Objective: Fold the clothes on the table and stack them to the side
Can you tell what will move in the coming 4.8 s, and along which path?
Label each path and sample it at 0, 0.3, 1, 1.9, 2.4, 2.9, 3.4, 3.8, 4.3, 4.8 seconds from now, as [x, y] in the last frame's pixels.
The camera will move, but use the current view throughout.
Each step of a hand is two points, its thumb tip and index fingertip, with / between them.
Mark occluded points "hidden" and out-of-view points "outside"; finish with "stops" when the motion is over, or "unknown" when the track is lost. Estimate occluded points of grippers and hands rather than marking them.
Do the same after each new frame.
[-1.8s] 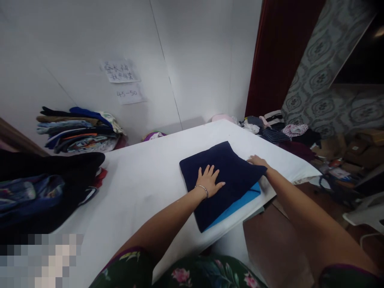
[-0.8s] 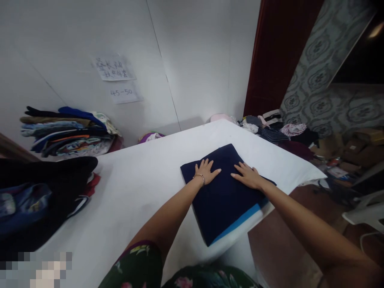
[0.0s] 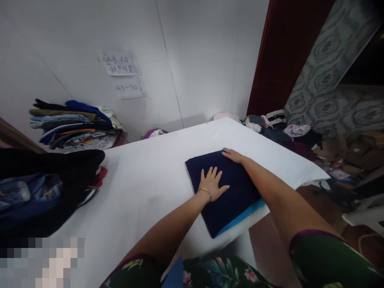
navy garment with bright blue layer: [224, 188] [224, 188] [226, 183] [212, 186] [208, 187] [206, 187] [206, 189] [205, 187] [244, 140] [259, 152]
left hand: [229, 185]/[222, 171] [229, 185]/[222, 171] [200, 180]/[193, 174] [184, 177]/[183, 178] [186, 182]/[189, 184] [185, 181]/[190, 184] [186, 185]/[190, 187] [183, 181]/[187, 182] [217, 135]/[220, 134] [245, 155]/[245, 156]
right hand: [222, 151]/[224, 148] [237, 164]/[237, 157] [270, 177]/[268, 172] [247, 179]/[247, 174] [257, 177]/[247, 182] [251, 190]/[243, 193] [241, 184]/[237, 185] [242, 176]/[243, 172] [276, 131]/[278, 127] [288, 154]/[291, 150]

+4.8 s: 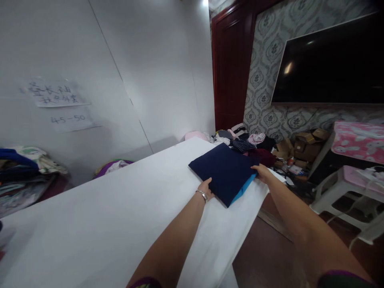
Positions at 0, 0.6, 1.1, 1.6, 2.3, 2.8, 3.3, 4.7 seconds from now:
left hand: [213, 177]/[214, 178] [216, 183]/[212, 179] [192, 208]/[189, 204] [188, 219]/[188, 216] [192, 228]/[194, 222] outside/[139, 284] unknown
right hand: [250, 167]/[252, 164] [256, 167]/[259, 156] [206, 154]/[208, 146] [211, 156]/[214, 150] [210, 169]/[211, 165] [162, 246]/[160, 240] outside outside

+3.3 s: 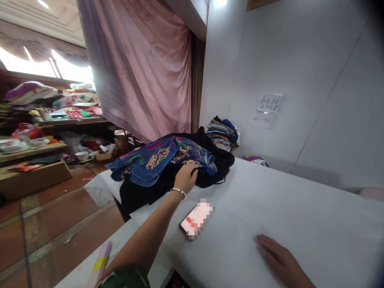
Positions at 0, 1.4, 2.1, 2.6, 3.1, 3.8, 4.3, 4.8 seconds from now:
colorful patterned denim shirt: [165, 158] [219, 136] [282, 187] [375, 263] [326, 278] [320, 276] [316, 276] [322, 273]
left hand: [196, 170]/[199, 167] [240, 84]/[236, 93] unknown
right hand: [262, 251]/[255, 240] [258, 228]/[251, 220] unknown

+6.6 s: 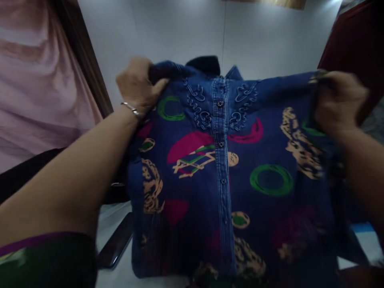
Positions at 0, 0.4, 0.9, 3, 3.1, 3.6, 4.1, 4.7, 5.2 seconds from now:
colorful patterned denim shirt: [223, 172] [215, 204] [216, 206] [216, 210] [216, 210] [216, 210] [215, 206] stops
left hand: [171, 80]/[149, 68] [197, 173]/[198, 167] [166, 211]/[160, 208] [149, 221]/[146, 213] [155, 198]/[149, 191] [154, 179]/[155, 175] [139, 161]/[139, 153] [185, 192]/[189, 188] [188, 189]/[187, 183]
right hand: [316, 89]/[309, 83] [228, 184]/[223, 182] [265, 205]/[265, 202] [272, 219]/[268, 203] [245, 216]/[239, 205] [216, 214]/[215, 201] [216, 214]/[215, 200] [245, 186]/[244, 180] [288, 175]/[287, 176]

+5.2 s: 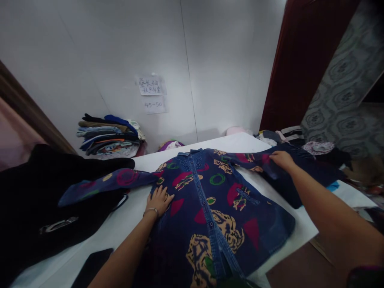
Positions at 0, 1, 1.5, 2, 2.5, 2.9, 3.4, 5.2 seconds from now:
colorful patterned denim shirt: [205, 208] [203, 200] [202, 197] [201, 194] [202, 198] [202, 198] [205, 207] [213, 219]
left hand: [172, 197]/[170, 191] [172, 198]/[167, 190] [172, 199]/[167, 190] [172, 199]/[167, 190] [173, 198]/[167, 190] [173, 197]/[167, 189] [167, 202]/[171, 196] [205, 141]/[209, 143]
right hand: [271, 157]/[270, 158] [201, 147]/[203, 151] unknown

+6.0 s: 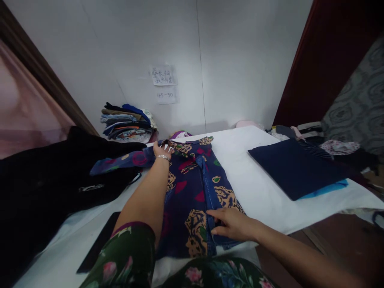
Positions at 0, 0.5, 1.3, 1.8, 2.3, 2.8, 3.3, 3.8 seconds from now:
colorful patterned denim shirt: [195, 196] [191, 198] [196, 180] [198, 179] [195, 181] [191, 191] [188, 198] [188, 198]
left hand: [157, 141]/[164, 140] [183, 157]/[184, 164] [208, 137]/[204, 137] [202, 141]/[199, 145] [197, 138]/[197, 142] [186, 157]/[183, 156] [202, 174]/[203, 169] [209, 182]/[209, 175]
right hand: [214, 231]/[206, 212] [213, 210]/[209, 195] [208, 209]/[203, 191] unknown

